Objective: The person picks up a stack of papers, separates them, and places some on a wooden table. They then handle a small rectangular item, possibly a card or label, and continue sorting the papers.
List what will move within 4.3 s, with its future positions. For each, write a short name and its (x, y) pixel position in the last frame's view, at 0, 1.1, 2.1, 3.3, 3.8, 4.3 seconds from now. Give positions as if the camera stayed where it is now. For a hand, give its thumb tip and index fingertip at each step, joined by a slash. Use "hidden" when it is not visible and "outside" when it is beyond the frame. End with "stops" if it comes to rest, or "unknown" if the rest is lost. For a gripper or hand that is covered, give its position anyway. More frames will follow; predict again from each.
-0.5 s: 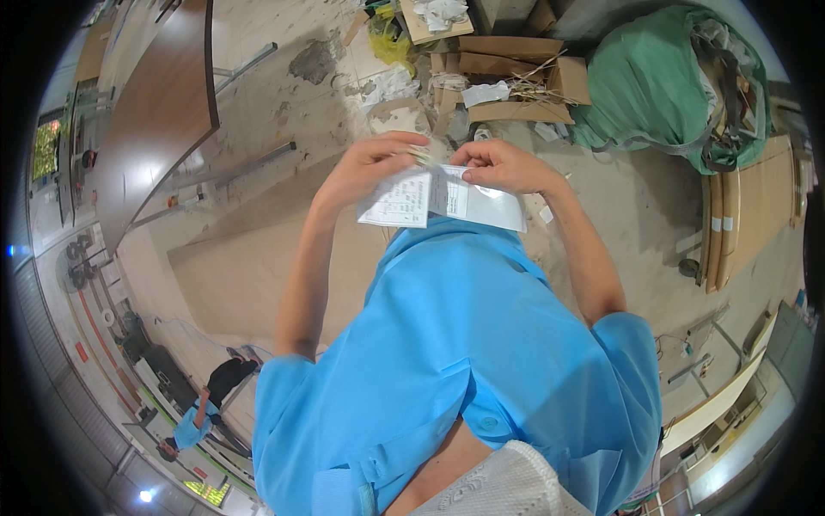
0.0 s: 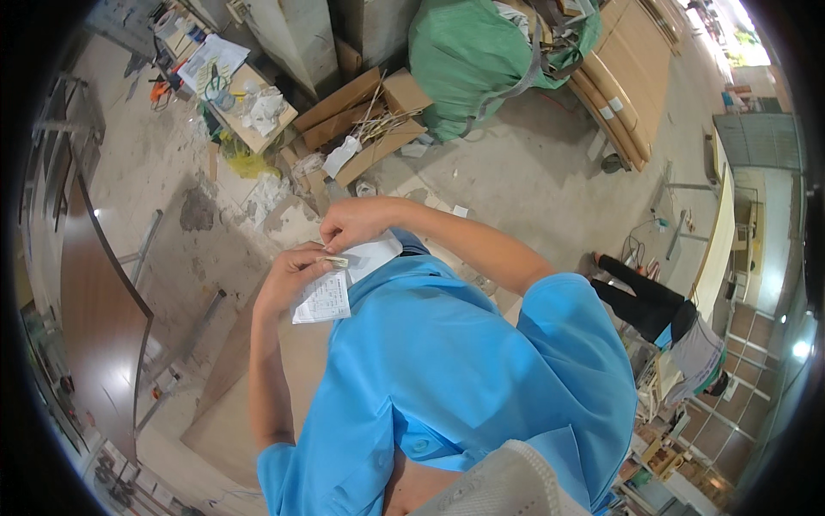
white printed label strip: (324, 298) (340, 205) (317, 183) (349, 346) (374, 299) (373, 272)
small gold sticker: (336, 261) (338, 163) (297, 150) (306, 366) (343, 323) (368, 294)
white backing paper: (373, 255) (404, 189) (378, 129) (367, 122) (367, 122) hidden
small white paper slip: hidden hidden hidden hidden (314, 235) (332, 214)
left hand: (333, 266)/(339, 263) (334, 167)/(340, 169) (289, 160)/(296, 159) (305, 367)/(307, 353) (357, 318)/(357, 308) (369, 297)/(370, 287)
right hand: (337, 254)/(341, 248) (330, 163)/(338, 167) (329, 108)/(331, 99) (348, 190)/(354, 191) (346, 225)/(349, 217) (333, 204)/(332, 194)

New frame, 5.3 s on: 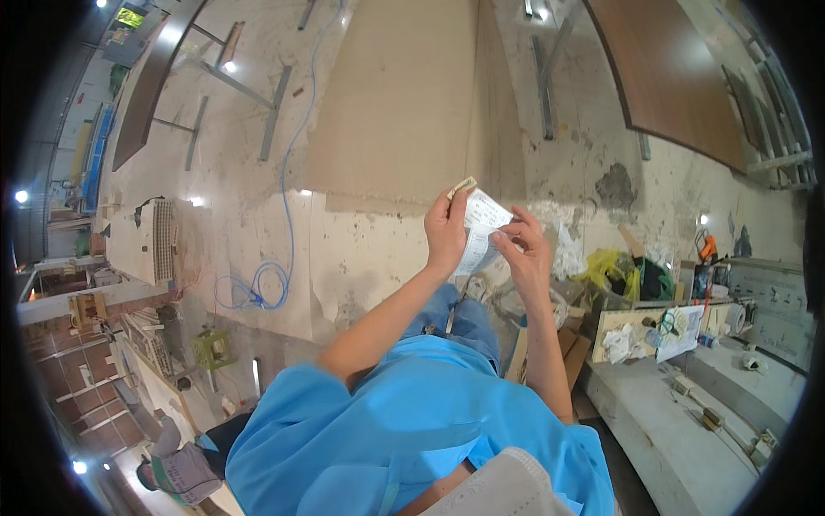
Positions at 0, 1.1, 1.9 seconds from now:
white printed label strip: (477, 240) (472, 270) (467, 338)
small gold sticker: (460, 188) (450, 196) (493, 262)
left hand: (462, 191)/(471, 188) (448, 205)/(466, 210) (490, 263)/(490, 284)
right hand: (499, 236)/(501, 232) (478, 266)/(480, 255) (527, 277)/(520, 272)

